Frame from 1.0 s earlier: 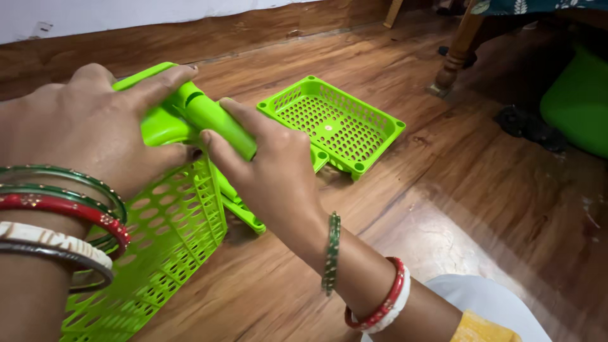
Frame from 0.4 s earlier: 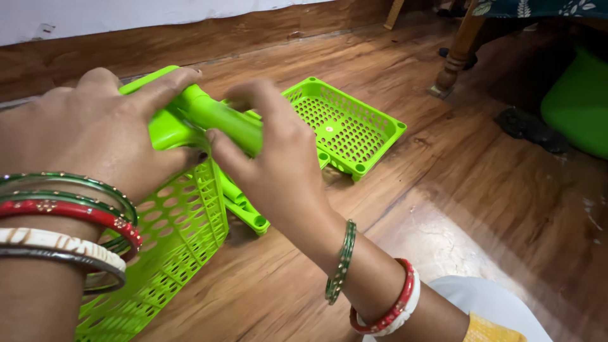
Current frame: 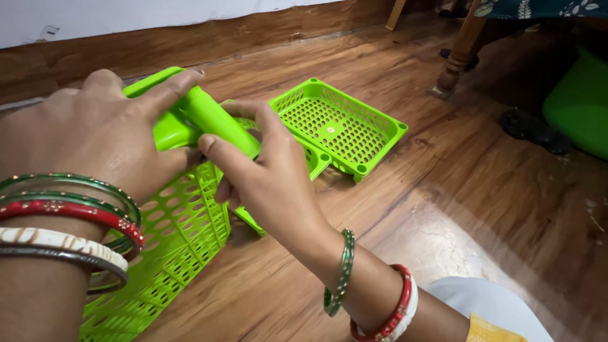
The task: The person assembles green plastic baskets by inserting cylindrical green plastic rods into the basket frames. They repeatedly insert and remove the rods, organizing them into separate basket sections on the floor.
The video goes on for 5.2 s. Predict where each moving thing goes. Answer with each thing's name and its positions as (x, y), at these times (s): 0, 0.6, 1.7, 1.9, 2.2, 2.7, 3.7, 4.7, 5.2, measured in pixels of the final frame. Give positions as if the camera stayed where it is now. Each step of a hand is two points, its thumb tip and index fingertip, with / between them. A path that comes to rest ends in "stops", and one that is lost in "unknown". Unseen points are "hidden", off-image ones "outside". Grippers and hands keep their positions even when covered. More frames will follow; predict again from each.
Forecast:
green perforated plastic basket: (158, 219) (154, 217) (150, 195) (151, 196) (149, 198) (150, 201) (119, 208) (114, 238) (115, 227)
green cylindrical plastic rod: (224, 125) (252, 113) (236, 113) (233, 120) (227, 111) (250, 106) (173, 139) (187, 203) (189, 217)
left hand: (198, 160)/(191, 79) (194, 148)/(194, 75) (188, 118)/(186, 91) (183, 117)/(180, 95) (175, 117)/(173, 99) (182, 131)/(176, 68) (137, 89)/(80, 60) (17, 227)/(34, 179) (7, 211)/(50, 182)
right hand: (208, 143)/(221, 115) (234, 123)/(257, 100) (274, 103)/(263, 114) (271, 100)/(275, 120) (262, 94)/(278, 105) (259, 130)/(246, 82) (187, 166)/(172, 114) (189, 230)/(175, 178) (194, 252)/(179, 193)

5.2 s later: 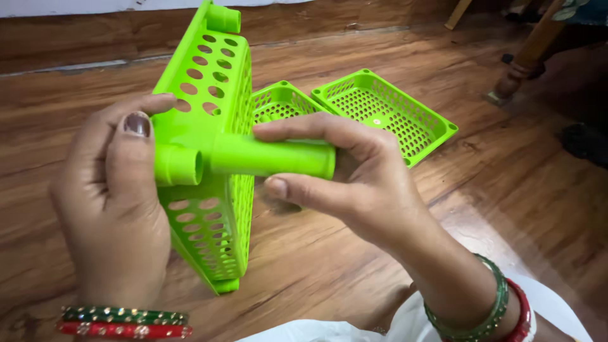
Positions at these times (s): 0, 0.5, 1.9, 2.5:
green perforated plastic basket: (209, 157) (218, 148) (217, 146) (216, 142)
green cylindrical plastic rod: (274, 157) (264, 163) (252, 169) (239, 159)
left hand: (137, 124)/(166, 108) (176, 136)/(173, 103) (168, 146)/(180, 113) (153, 133)/(169, 108)
right hand: (276, 187)/(265, 135) (263, 195)/(259, 148) (272, 165)/(269, 184) (251, 182)/(269, 146)

